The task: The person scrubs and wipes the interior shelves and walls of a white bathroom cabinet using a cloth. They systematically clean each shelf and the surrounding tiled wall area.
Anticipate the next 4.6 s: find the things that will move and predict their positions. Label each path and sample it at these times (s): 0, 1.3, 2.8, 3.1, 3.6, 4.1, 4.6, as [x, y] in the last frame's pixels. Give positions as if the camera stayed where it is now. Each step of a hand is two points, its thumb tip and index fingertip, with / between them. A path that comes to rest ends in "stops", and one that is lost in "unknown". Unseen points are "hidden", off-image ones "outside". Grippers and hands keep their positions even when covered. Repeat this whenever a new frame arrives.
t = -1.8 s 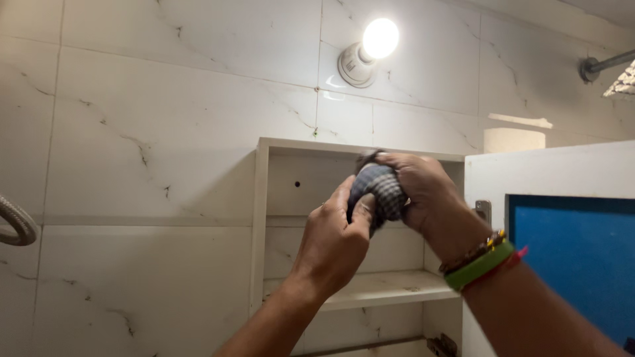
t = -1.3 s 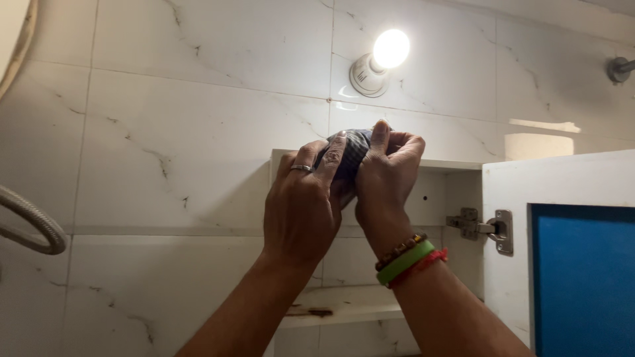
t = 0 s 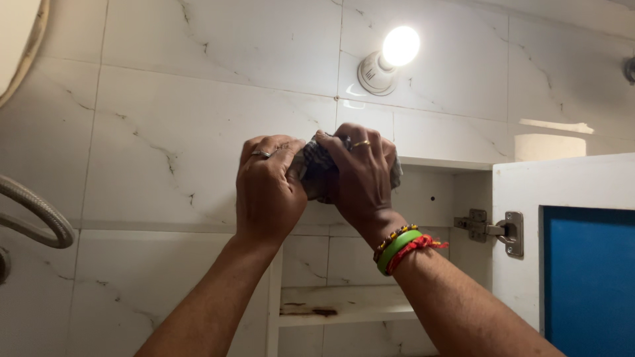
dark checkered cleaning cloth: [337, 167] [393, 171] [409, 172] [451, 171] [312, 156] [429, 170] [390, 169]
left hand: [288, 162]/[300, 140] [292, 150]/[293, 141] [298, 170]/[319, 150] [294, 167]/[316, 144] [268, 161]/[267, 141] [302, 163]/[295, 141] [288, 157]/[294, 146]
right hand: [320, 168]/[318, 139] [367, 167]/[371, 138] [382, 170]/[387, 141] [461, 183]/[446, 144] [284, 161]/[267, 134] [402, 181]/[409, 153] [357, 170]/[366, 142]

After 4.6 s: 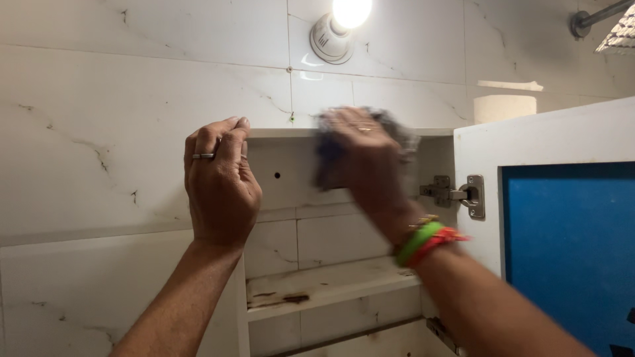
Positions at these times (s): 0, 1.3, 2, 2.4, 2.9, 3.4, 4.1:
dark checkered cleaning cloth: [357, 144] [284, 133] [435, 142] [305, 143] [363, 144] [424, 144] [302, 145]
left hand: [242, 140]/[247, 126] [232, 141]/[239, 124] [248, 145]/[252, 133] [229, 146]/[234, 120] [239, 149]/[239, 124] [232, 139]/[239, 121] [244, 146]/[243, 127]
right hand: [322, 148]/[329, 116] [251, 140]/[251, 113] [437, 150]/[420, 122] [271, 143]/[271, 115] [324, 162]/[328, 120] [413, 135]/[397, 115] [278, 158]/[269, 122]

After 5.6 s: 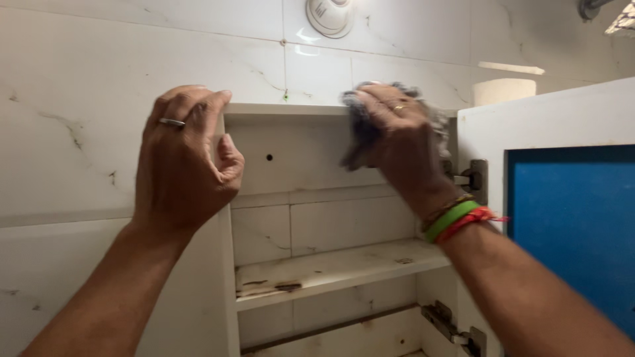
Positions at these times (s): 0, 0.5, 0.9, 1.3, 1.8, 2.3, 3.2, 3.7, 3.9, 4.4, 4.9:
dark checkered cleaning cloth: [387, 124] [406, 132] [268, 123] [415, 127] [333, 122] [320, 127] [286, 121] [361, 123] [425, 116] [385, 115] [310, 141]
left hand: [219, 138]/[223, 95] [215, 146]/[223, 106] [234, 133]/[211, 94] [217, 142]/[215, 101] [214, 140]/[203, 94] [219, 144]/[208, 95] [204, 124]/[202, 92] [221, 136]/[211, 99] [218, 129]/[212, 95] [218, 129]/[217, 95] [213, 137]/[227, 97]
right hand: [346, 145]/[357, 96] [396, 125]/[386, 97] [242, 141]/[233, 91] [400, 125]/[395, 98] [301, 105]/[297, 91] [294, 134]/[297, 100] [251, 123]/[245, 96] [335, 132]/[338, 97] [407, 132]/[417, 96] [374, 128]/[398, 99] [313, 146]/[307, 132]

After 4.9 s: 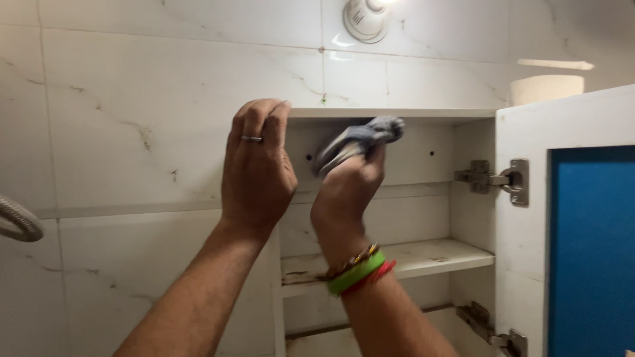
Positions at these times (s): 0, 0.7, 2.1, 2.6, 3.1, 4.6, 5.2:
dark checkered cleaning cloth: [355, 142] [312, 139] [348, 147] [421, 144] [447, 135] [323, 173] [360, 167]
left hand: [271, 140]/[285, 105] [281, 133]/[286, 113] [266, 135]/[285, 113] [263, 139]/[286, 113] [265, 138]/[283, 112] [259, 146]/[281, 117] [261, 151]/[282, 119]
right hand: [358, 147]/[353, 133] [331, 122]/[315, 126] [368, 136]/[364, 128] [448, 130]/[446, 118] [451, 128]/[455, 125] [324, 221]/[312, 180] [325, 200]/[334, 167]

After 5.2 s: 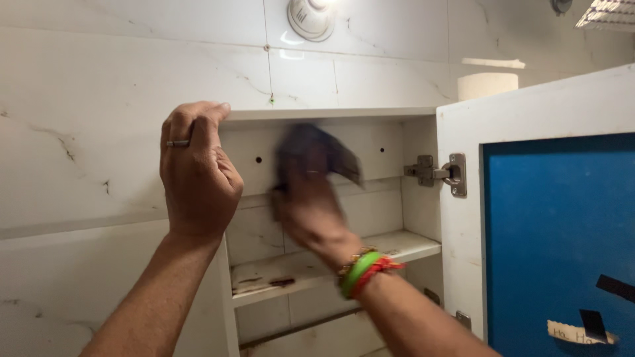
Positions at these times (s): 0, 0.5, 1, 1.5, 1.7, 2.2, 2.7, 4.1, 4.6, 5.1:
dark checkered cleaning cloth: [312, 159] [345, 147] [302, 158] [373, 141] [371, 144] [380, 134] [378, 157] [349, 225] [363, 178] [356, 196]
left hand: [201, 143]/[222, 109] [195, 136]/[215, 108] [227, 140]/[246, 100] [230, 142]/[241, 104] [232, 146]/[241, 106] [223, 152]/[233, 118] [227, 151]/[232, 122] [239, 177]/[244, 137] [256, 268]/[255, 222] [255, 268]/[256, 229]
right hand: [278, 194]/[286, 159] [348, 176]/[338, 145] [305, 193]/[302, 157] [355, 165]/[384, 132] [352, 137]/[389, 128] [389, 152]/[382, 147] [400, 167]/[397, 168] [354, 235]/[362, 223] [350, 175]/[363, 183] [373, 171]/[372, 170]

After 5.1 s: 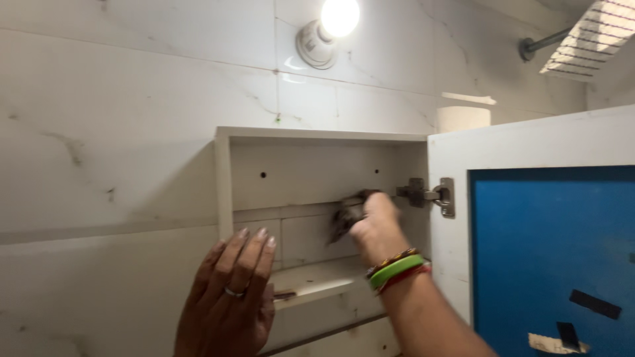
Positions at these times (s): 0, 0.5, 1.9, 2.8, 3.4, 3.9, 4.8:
dark checkered cleaning cloth: [351, 212] [318, 214] [264, 181] [275, 212] [258, 192] [262, 201] [263, 199]
left hand: [267, 280]/[270, 240] [254, 287]/[263, 244] [262, 283]/[251, 259] [241, 245]/[222, 205] stops
right hand: [368, 189]/[365, 188] [319, 209]/[319, 218] [283, 214]/[244, 186] [290, 231]/[254, 225] [260, 226]/[249, 209] [269, 233]/[246, 210] [273, 237]/[245, 212]

